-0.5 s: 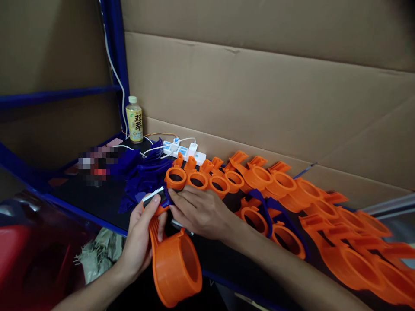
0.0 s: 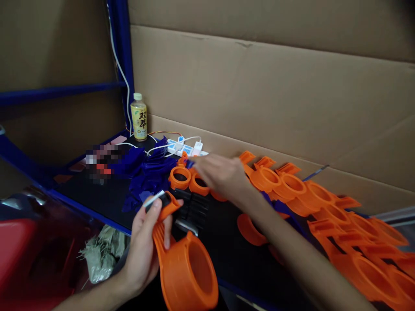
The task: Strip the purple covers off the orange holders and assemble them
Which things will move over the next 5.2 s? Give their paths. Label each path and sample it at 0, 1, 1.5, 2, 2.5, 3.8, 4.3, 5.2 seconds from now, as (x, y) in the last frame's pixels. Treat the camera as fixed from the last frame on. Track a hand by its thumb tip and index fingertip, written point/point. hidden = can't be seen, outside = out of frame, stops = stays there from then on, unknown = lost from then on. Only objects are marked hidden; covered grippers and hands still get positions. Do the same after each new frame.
orange ring holder: (185, 266) (164, 263) (151, 252) (158, 269) (145, 242) (330, 247) (328, 247) (325, 248)
orange ring holder: (276, 252) (276, 252) (276, 252) (276, 252) (276, 252) (276, 252) (299, 248) (210, 309)
serrated metal blade: (154, 199) (167, 200) (180, 224) hidden hidden hidden hidden hidden
black plastic insert: (163, 202) (173, 205) (159, 192) (168, 206) (177, 199) hidden hidden hidden
long purple cover strip: (289, 213) (289, 213) (289, 213) (289, 213) (289, 213) (289, 213) (299, 212) hidden
small purple cover piece: (283, 216) (283, 216) (283, 216) (283, 216) (283, 216) (283, 216) (284, 217) (204, 234)
left hand: (158, 197)/(169, 202) (172, 200)/(176, 197) (160, 190)/(165, 187) (177, 204)/(179, 201) (149, 184)/(156, 184) (199, 233)/(210, 242) (207, 243)/(216, 254) (198, 233)/(199, 210)

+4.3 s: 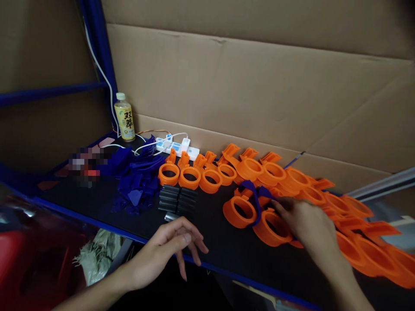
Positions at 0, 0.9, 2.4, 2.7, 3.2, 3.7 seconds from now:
orange ring holder: (272, 226) (190, 289) (151, 259) (156, 247) (165, 255) (146, 242)
long purple cover strip: (267, 194) hidden (149, 157) hidden hidden hidden
small purple cover piece: (264, 202) (184, 221) (146, 197) (147, 190) (153, 193) hidden
serrated metal blade: hidden hidden (137, 192) (139, 184) (140, 192) (117, 191)
left hand: (193, 232)/(202, 241) (183, 224)/(186, 203) (132, 191)/(157, 185) (141, 189)/(152, 185) (145, 193)/(150, 199) (127, 185)/(131, 195)
right hand: (274, 199)/(277, 201) (214, 245)/(197, 227) (157, 148)/(161, 154) (156, 156)/(155, 158) (160, 198)/(155, 187) (165, 166)/(165, 167)

